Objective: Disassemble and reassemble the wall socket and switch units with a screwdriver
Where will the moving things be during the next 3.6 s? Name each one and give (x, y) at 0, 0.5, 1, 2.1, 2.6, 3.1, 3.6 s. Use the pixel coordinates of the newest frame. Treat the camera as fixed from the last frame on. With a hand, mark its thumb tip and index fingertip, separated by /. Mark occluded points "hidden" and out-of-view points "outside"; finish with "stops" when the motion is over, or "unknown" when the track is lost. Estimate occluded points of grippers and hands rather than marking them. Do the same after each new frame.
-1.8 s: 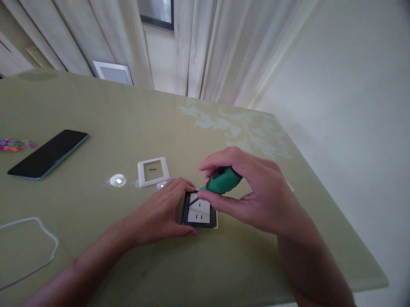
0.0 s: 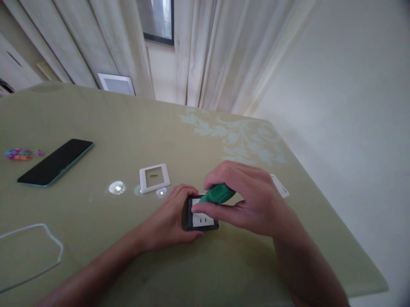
green-handled screwdriver: (210, 197) (208, 197) (205, 195) (192, 213) (193, 207) (201, 197) (194, 197)
left hand: (199, 232)/(204, 194) (199, 231)/(202, 196) (196, 229)/(203, 206) (198, 228)/(204, 206) unknown
right hand: (196, 208)/(208, 194) (204, 207)/(206, 196) (205, 202)/(197, 186) (189, 227)/(186, 212) (191, 216)/(183, 194) (200, 202)/(187, 184) (205, 204)/(179, 182)

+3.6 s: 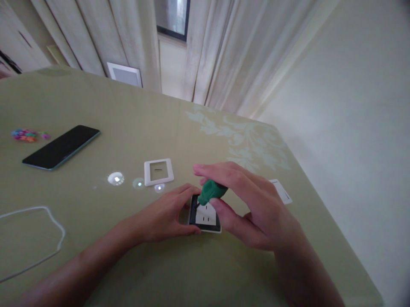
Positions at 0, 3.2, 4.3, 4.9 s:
green-handled screwdriver: (208, 194) (216, 195) (222, 196) (221, 200)
right hand: (216, 203)/(195, 178) (218, 194)/(210, 171) (224, 197)/(210, 177) (220, 204)/(205, 182)

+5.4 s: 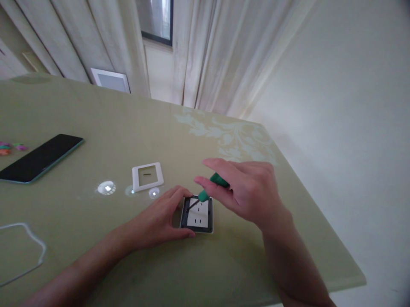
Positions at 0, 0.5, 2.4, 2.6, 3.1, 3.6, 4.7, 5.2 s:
green-handled screwdriver: (207, 192) (208, 194) (193, 194) (190, 197) (189, 198) (195, 197) (222, 180) (222, 174)
black and white wall socket unit: (197, 215) (197, 214) hidden (197, 214) (197, 214) (197, 213) (187, 216) (187, 216)
small metal screw: (147, 174) (147, 174) (147, 174) (147, 174) (147, 174) (147, 174) hidden (193, 204)
right hand: (199, 190)/(197, 171) (209, 194)/(190, 163) (198, 210)/(189, 165) (200, 213)/(183, 178) (197, 211)/(186, 187) (201, 207)/(196, 189) (245, 175)/(247, 173) (245, 171)/(242, 174)

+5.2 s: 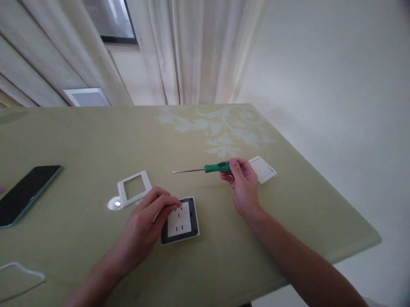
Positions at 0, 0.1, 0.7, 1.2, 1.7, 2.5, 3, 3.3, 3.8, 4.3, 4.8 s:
green-handled screwdriver: (210, 168) (210, 169) (209, 170) (209, 171) (208, 172) (231, 177) (224, 188) (222, 189) (219, 170) (208, 175) (208, 174)
black and white wall socket unit: (179, 221) (179, 221) (179, 221) (179, 221) (181, 223) (182, 223) (182, 221) (183, 222) (144, 200) (163, 202) (164, 201)
small metal screw: (181, 207) (193, 207) (198, 212) hidden hidden hidden hidden hidden hidden hidden hidden
left hand: (171, 201)/(179, 205) (179, 206)/(189, 209) (179, 214)/(191, 214) (187, 218)/(196, 216) (195, 215)/(196, 220) (190, 241)/(196, 205) (189, 238)/(197, 205) (190, 237)/(196, 204) (134, 178)/(162, 171) (154, 182)/(178, 182) (155, 184)/(175, 181)
right hand: (231, 159)/(232, 162) (231, 159)/(231, 163) (230, 159)/(230, 162) (230, 160)/(230, 162) (228, 161)/(229, 163) (259, 157)/(252, 155) (244, 165)/(238, 158) (243, 165)/(238, 158) (243, 156)/(238, 159) (225, 163)/(224, 166) (225, 162)/(225, 165)

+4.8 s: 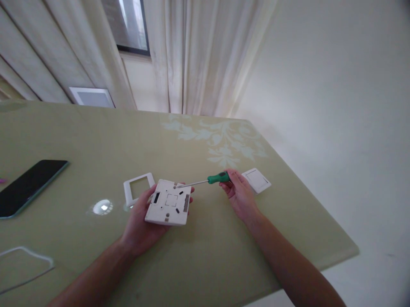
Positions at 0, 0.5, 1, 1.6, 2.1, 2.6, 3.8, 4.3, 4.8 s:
black and white wall socket unit: (169, 203) (172, 205) (172, 204) (177, 207) (174, 212) (174, 220) (175, 221) (172, 229) (174, 230)
left hand: (163, 185)/(181, 184) (166, 187)/(183, 183) (167, 186)/(183, 184) (186, 217)/(193, 195) (173, 205)/(188, 194) (180, 208)/(188, 204) (185, 216)/(190, 216) (187, 222)/(182, 227) (187, 219)/(186, 226)

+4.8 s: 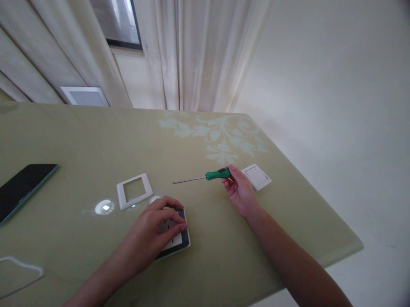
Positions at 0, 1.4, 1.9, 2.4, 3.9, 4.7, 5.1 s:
green-handled screwdriver: (209, 176) (207, 178) (214, 175) (216, 170) (194, 171) (189, 176) (187, 179)
black and white wall socket unit: (170, 233) (168, 257) (171, 253) (174, 244) (174, 205) stops
left hand: (184, 220)/(183, 228) (185, 237)/(182, 232) (186, 232)/(186, 230) (183, 267)/(187, 206) (171, 215)/(180, 191) stops
right hand: (228, 165)/(228, 168) (227, 167)/(226, 169) (235, 163)/(234, 163) (222, 135)/(234, 141) (177, 161)/(190, 165) (177, 172)/(183, 169) (172, 179)/(181, 171)

